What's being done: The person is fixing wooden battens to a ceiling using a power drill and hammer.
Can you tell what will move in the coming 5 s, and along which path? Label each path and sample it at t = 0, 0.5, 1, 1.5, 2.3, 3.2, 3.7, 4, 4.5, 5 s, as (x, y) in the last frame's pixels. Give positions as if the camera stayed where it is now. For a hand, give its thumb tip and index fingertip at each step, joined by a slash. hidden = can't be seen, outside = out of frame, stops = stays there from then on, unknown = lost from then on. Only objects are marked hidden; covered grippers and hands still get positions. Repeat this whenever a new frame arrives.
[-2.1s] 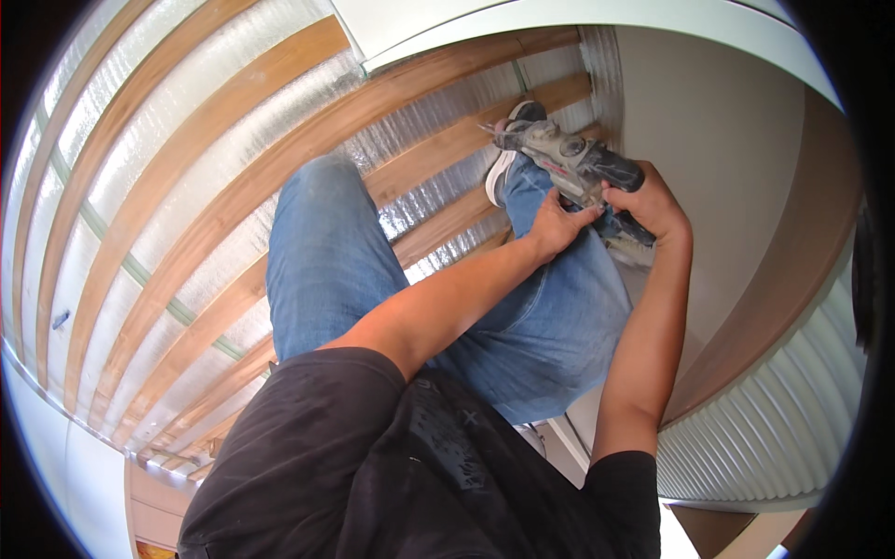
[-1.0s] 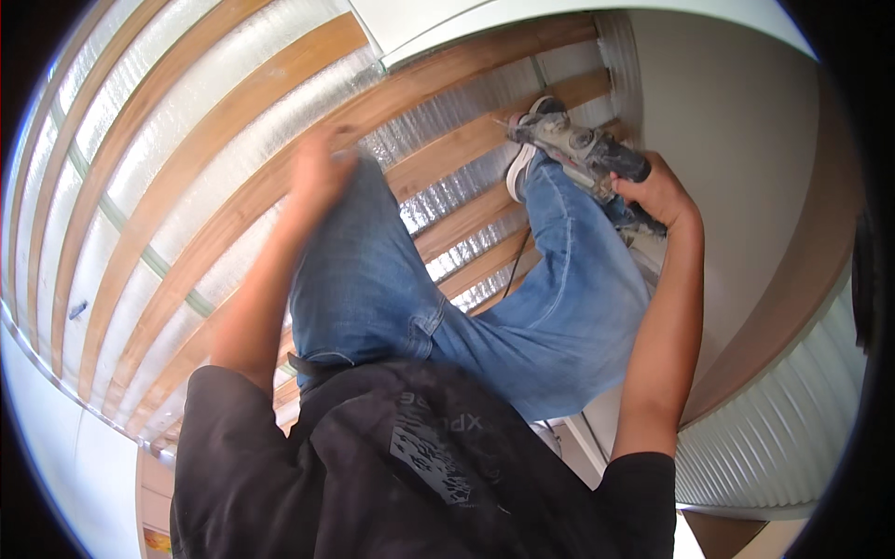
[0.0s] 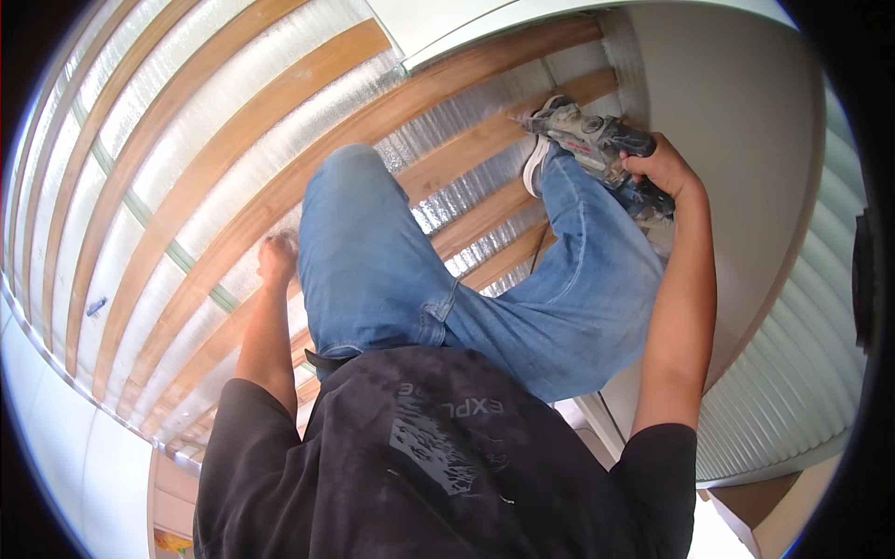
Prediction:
gray and blue corded hammer drill: (598, 144) (601, 150) (607, 154) (611, 155) (628, 159) (615, 115) (617, 95) (611, 90) (602, 76) (599, 78)
left hand: (294, 245)/(287, 243) (295, 231)/(292, 229) (282, 142)/(280, 134) (571, 192)/(550, 180) (643, 194)/(622, 186) (637, 160)/(615, 146) (632, 130)/(617, 121) (623, 111)/(608, 118) (621, 98)/(607, 102) (620, 96)/(607, 98)
right hand: (623, 162)/(625, 157) (626, 171)/(625, 155) (636, 179)/(633, 163) (643, 180)/(640, 170) (668, 185)/(663, 167) (673, 155)/(664, 130) (667, 113)/(661, 97) (654, 94)/(648, 84) (629, 73)/(633, 71) (632, 75)/(630, 70)

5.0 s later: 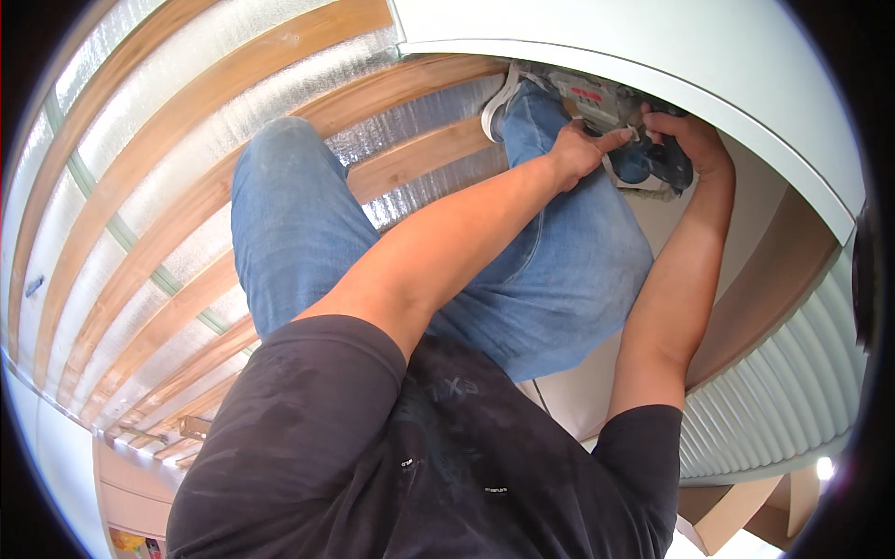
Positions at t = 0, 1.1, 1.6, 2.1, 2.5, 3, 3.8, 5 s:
gray and blue corded hammer drill: (615, 109) (608, 106) (605, 107) (603, 108) (597, 108) (593, 104) (608, 108) (641, 142)
left hand: (632, 136)/(613, 126) (605, 152)/(581, 133) (371, 126)/(376, 95) (370, 132)/(374, 100) (371, 130)/(374, 97) (369, 129)/(374, 98) (303, 146)/(296, 119) (292, 133)/(294, 119)
right hand: (651, 120)/(648, 112) (641, 110)/(640, 103) (633, 103)/(640, 112) (625, 105)/(640, 123) (622, 106)/(630, 117) (617, 100)/(629, 120) (632, 108)/(640, 127) (674, 167)/(671, 151)

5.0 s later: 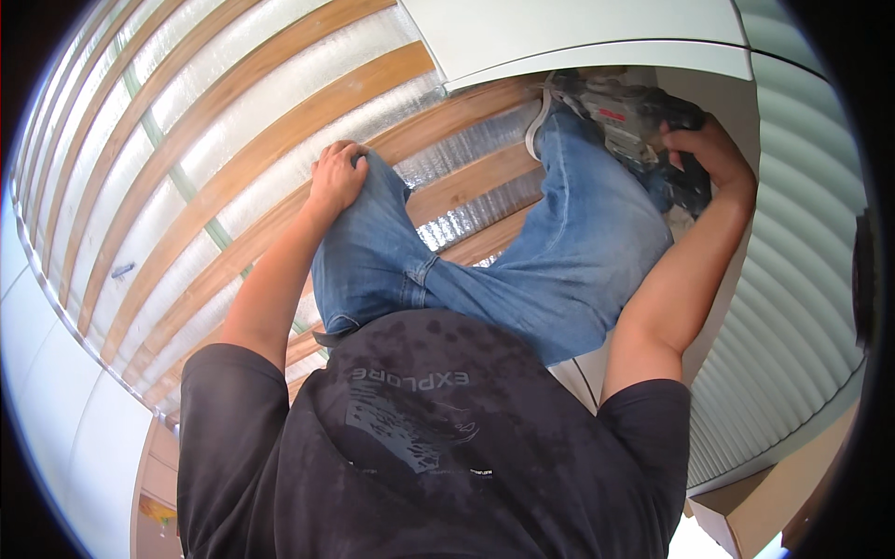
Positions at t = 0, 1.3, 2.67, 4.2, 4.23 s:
gray and blue corded hammer drill: (632, 126) (548, 151) (533, 162) outside outside
left hand: (362, 161)/(363, 151) (304, 206)/(260, 207) (308, 201)/(261, 201) (104, 432)/(105, 407) (105, 432)/(104, 407)
right hand: (665, 139)/(663, 127) (589, 180)/(579, 152) (548, 142)/(552, 138) outside outside

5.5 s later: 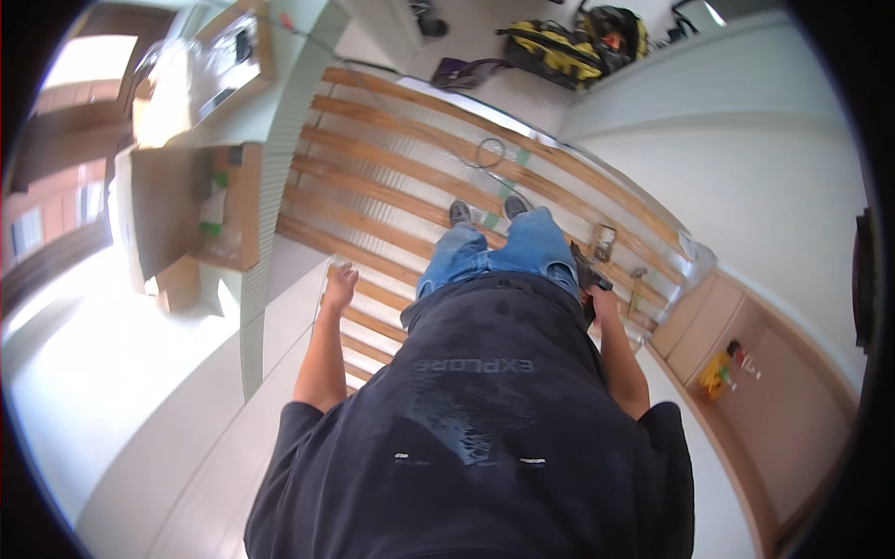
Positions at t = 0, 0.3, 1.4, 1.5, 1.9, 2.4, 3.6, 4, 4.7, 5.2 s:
gray and blue corded hammer drill: (587, 277) (573, 277) (566, 233) (570, 231) (553, 228) (555, 225) (516, 208) (520, 212) stops
left hand: (353, 274)/(349, 266) (332, 269)/(327, 260) (365, 293)/(366, 296) (363, 300)/(362, 299) (372, 327)/(367, 318) (382, 310)/(379, 301) (379, 269)/(379, 267) (381, 271)/(381, 269) (433, 313)/(436, 312) (523, 374)/(509, 368)
right hand: (586, 286)/(584, 288) (560, 276)/(560, 282) (572, 248)/(571, 246) (571, 247)/(571, 245) (555, 244)/(556, 246) (555, 240)/(559, 235) (511, 237)/(512, 228) (510, 233)/(510, 231) (512, 348)/(514, 344) (541, 397)/(537, 402)

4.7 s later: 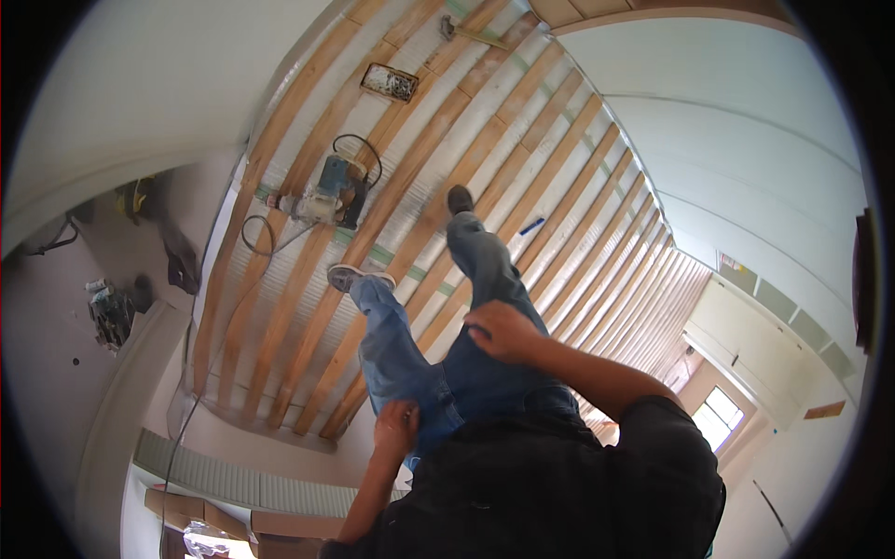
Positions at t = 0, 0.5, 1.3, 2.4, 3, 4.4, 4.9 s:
claw hammer with wooden handle: (470, 34) (470, 34) (470, 34) (470, 42) (463, 50) outside outside
rectangular tray of nails and plugs: (389, 82) (389, 82) (389, 82) (399, 24) stops
left hand: (408, 407)/(407, 403) (518, 321)/(502, 338) (383, 117)/(376, 124) (390, 18)/(385, 18) (384, 28)/(381, 27) outside outside
right hand: (475, 332)/(472, 320) (565, 284)/(572, 284) (526, 65)/(526, 62) (482, 62)/(485, 63) (475, 68)/(477, 73) (481, 14)/(477, 20) (483, 9)/(477, 16)

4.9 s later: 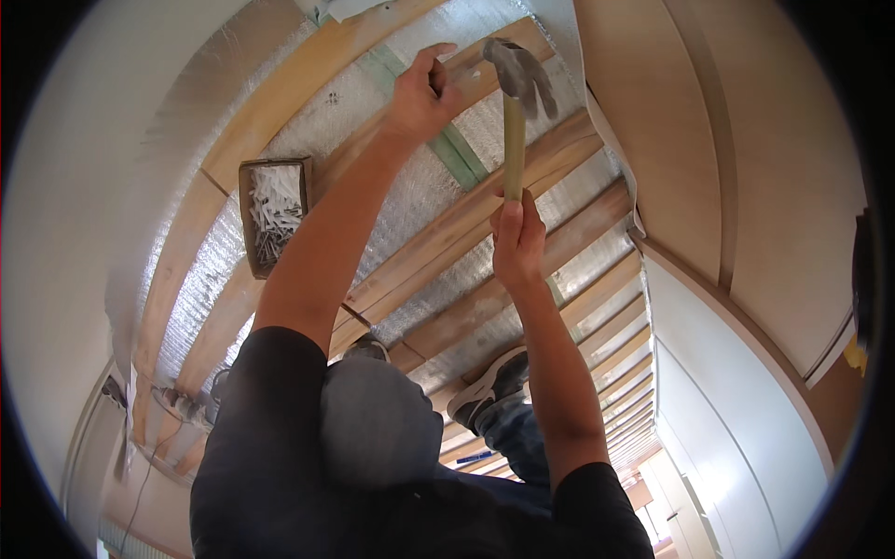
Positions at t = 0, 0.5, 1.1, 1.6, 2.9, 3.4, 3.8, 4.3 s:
claw hammer with wooden handle: (513, 133) (493, 120) (504, 155) (465, 229) (493, 218) (525, 124) (512, 120) (498, 117)
left hand: (456, 85)/(451, 49) (461, 95)/(460, 60) (459, 114)/(458, 100) (282, 228)/(283, 228) (478, 70)/(478, 66) (479, 76)/(477, 66) (455, 71)/(454, 45) (455, 74)/(453, 47)
right hand: (513, 198)/(498, 198) (498, 186)/(493, 192) (512, 214)/(497, 227) (483, 271)/(473, 281) (489, 268)/(473, 281) (520, 192)/(502, 204) (506, 182)/(494, 199) (504, 180)/(485, 195)

